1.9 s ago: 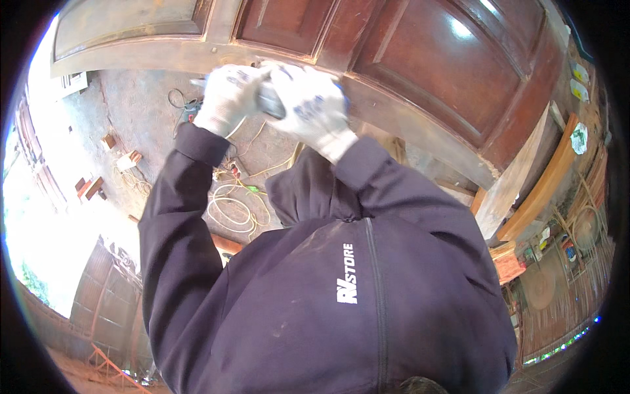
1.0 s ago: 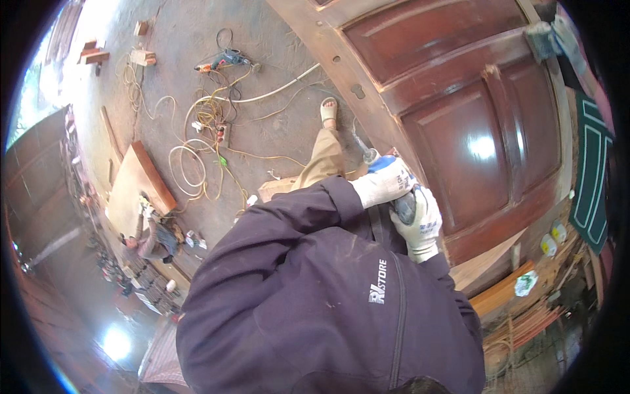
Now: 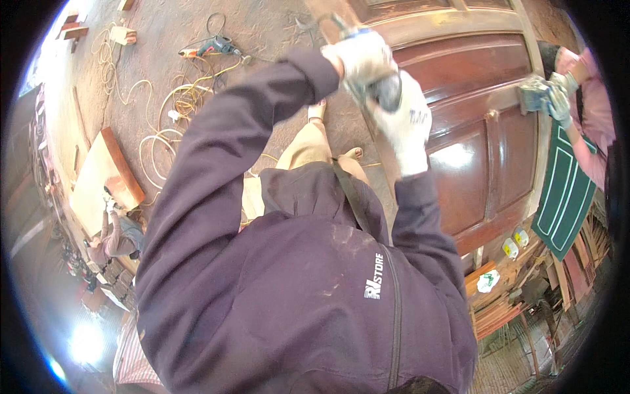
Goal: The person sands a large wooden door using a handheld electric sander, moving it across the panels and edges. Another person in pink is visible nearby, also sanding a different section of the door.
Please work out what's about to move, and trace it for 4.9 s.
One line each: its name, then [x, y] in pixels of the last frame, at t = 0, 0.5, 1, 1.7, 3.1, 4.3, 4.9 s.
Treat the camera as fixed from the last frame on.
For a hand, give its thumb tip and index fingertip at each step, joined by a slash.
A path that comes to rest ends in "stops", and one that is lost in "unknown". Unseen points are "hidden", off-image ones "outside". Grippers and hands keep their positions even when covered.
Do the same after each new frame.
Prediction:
grey and blue electric sander: [379, 87] [400, 203] [376, 44] [408, 214] [406, 221] [407, 185] [408, 195]
left hand: [382, 72]/[381, 71] [401, 192]/[403, 187] [373, 25]/[371, 24] [406, 203]/[411, 199] [390, 220]/[413, 202] [428, 170]/[426, 163] [422, 174]/[416, 166]
right hand: [371, 97]/[399, 71] [390, 212]/[418, 195] [368, 46]/[391, 23] [399, 221]/[425, 205] [392, 228]/[424, 217] [386, 194]/[413, 175] [391, 207]/[416, 179]

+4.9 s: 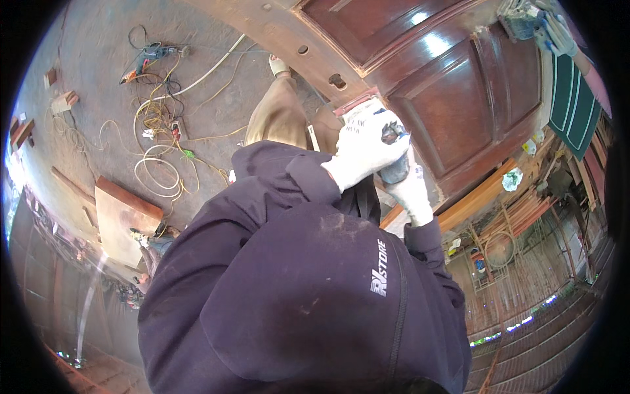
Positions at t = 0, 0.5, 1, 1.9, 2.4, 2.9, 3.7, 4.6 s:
grey and blue electric sander: [392, 161] [393, 145] [382, 136] [385, 143] [387, 150] [314, 78] [417, 184] [239, 6]
left hand: [402, 137]/[392, 129] [395, 115]/[385, 109] [383, 110]/[374, 102] [393, 113]/[379, 108] [395, 123]/[384, 119] [309, 40]/[308, 36] [431, 163]/[424, 157] outside
right hand: [378, 172]/[400, 133] [391, 150]/[398, 112] [382, 146]/[390, 107] [382, 151]/[394, 113] [384, 160]/[396, 121] [325, 103]/[339, 58] [400, 193]/[434, 174] [212, 14]/outside

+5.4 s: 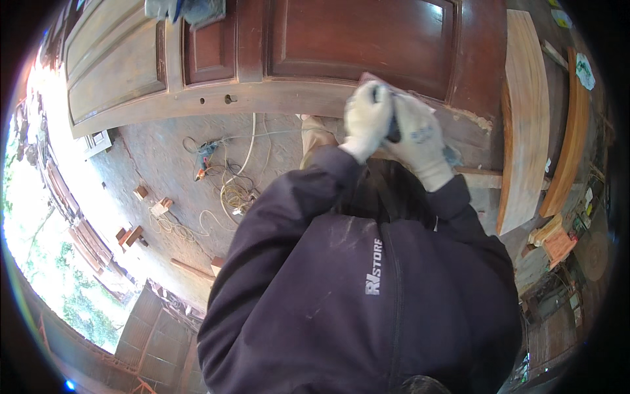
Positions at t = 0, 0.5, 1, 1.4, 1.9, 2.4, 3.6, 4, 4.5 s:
grey and blue electric sander: [393, 116] [324, 94] [303, 92] [463, 134] [443, 135] [336, 114] [352, 128] [272, 126] [333, 130]
left hand: [384, 86]/[381, 86] [308, 66]/[310, 63] [255, 81]/[263, 79] [452, 109]/[447, 109] [437, 112]/[433, 112] [304, 92]/[307, 92] [328, 96]/[331, 98] [250, 100]/[259, 101] [308, 98]/[312, 97]
right hand: [380, 134]/[391, 96] [311, 109]/[318, 80] [280, 105]/[275, 86] [455, 153]/[465, 121] [435, 155]/[444, 120] [329, 125]/[326, 101] [347, 148]/[339, 105] [275, 141]/[255, 103] [326, 146]/[314, 102]

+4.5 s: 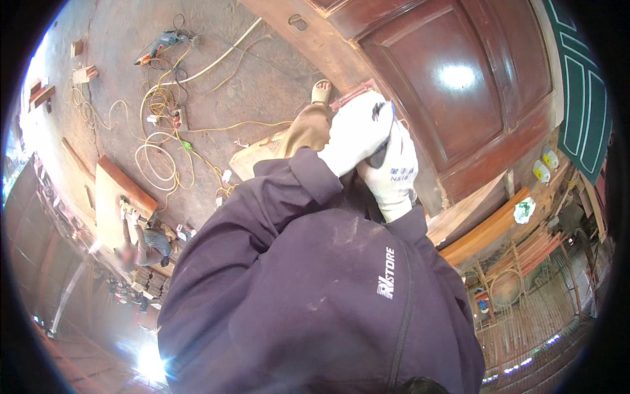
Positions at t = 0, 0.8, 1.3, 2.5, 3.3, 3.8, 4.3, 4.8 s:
grey and blue electric sander: [379, 146] [380, 139] [339, 48] [351, 73] [451, 202] [464, 197] [451, 210] [440, 212]
left hand: [385, 103]/[380, 101] [387, 100]/[383, 102] [341, 5]/[344, 10] [334, 24]/[340, 33] [470, 187]/[463, 179] [470, 208]/[473, 171] [447, 214]/[464, 199] [425, 211]/[451, 197]
right hand: [354, 149]/[388, 111] [361, 147]/[391, 109] [329, 60]/[358, 28] [329, 81]/[352, 55] [449, 205]/[468, 203] [455, 197]/[468, 207] [440, 218]/[448, 221] [460, 218]/[456, 213]

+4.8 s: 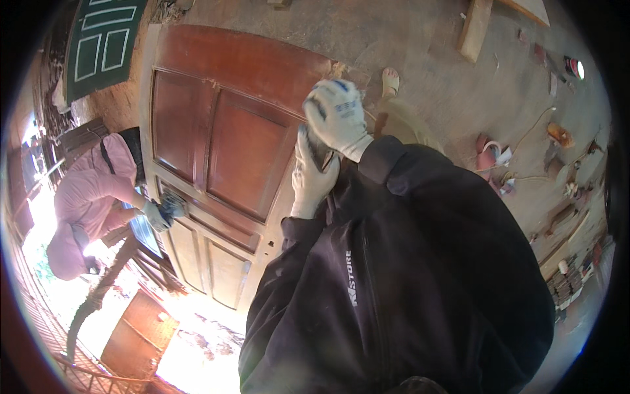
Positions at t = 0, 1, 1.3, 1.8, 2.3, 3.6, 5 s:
grey and blue electric sander: [318, 143] [325, 116] [322, 149] [319, 151] [320, 140] [321, 104] [301, 139]
left hand: [334, 150]/[303, 125] [337, 133]/[320, 109] [336, 160]/[320, 135] [332, 164]/[319, 134] [334, 152]/[320, 134] [328, 123]/[316, 99] [313, 153]/[298, 131]
right hand: [307, 108]/[314, 100] [320, 108]/[325, 99] [317, 139]/[321, 131] [319, 143]/[322, 133] [315, 132]/[321, 126] [314, 92]/[318, 85] [284, 134]/[292, 128]

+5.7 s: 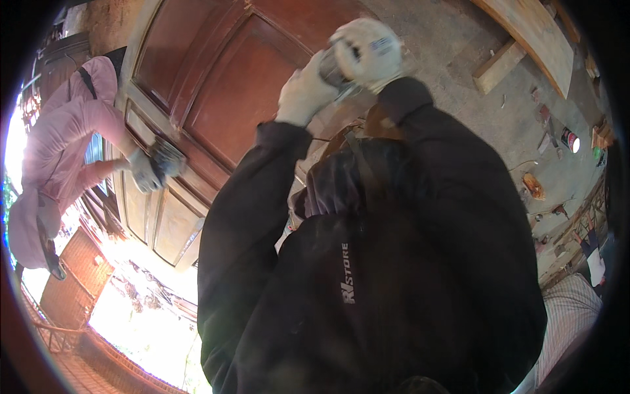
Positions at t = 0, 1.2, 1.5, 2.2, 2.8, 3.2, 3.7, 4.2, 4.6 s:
grey and blue electric sander: [335, 69] [314, 114] [346, 73] [347, 55] [339, 62] [346, 56] [349, 53] [328, 148] [377, 75]
left hand: [347, 85]/[328, 53] [325, 133]/[313, 103] [345, 89]/[334, 64] [336, 64]/[329, 44] [325, 73]/[319, 53] [328, 61]/[325, 53] [331, 60]/[326, 53] [330, 150]/[319, 125] [372, 91]/[354, 61]
right hand: [340, 44]/[338, 40] [318, 99]/[324, 95] [351, 56]/[353, 46] [357, 58]/[333, 33] [349, 69]/[321, 43] [358, 62]/[329, 37] [362, 60]/[332, 33] [339, 159]/[325, 130] [377, 92]/[371, 58]

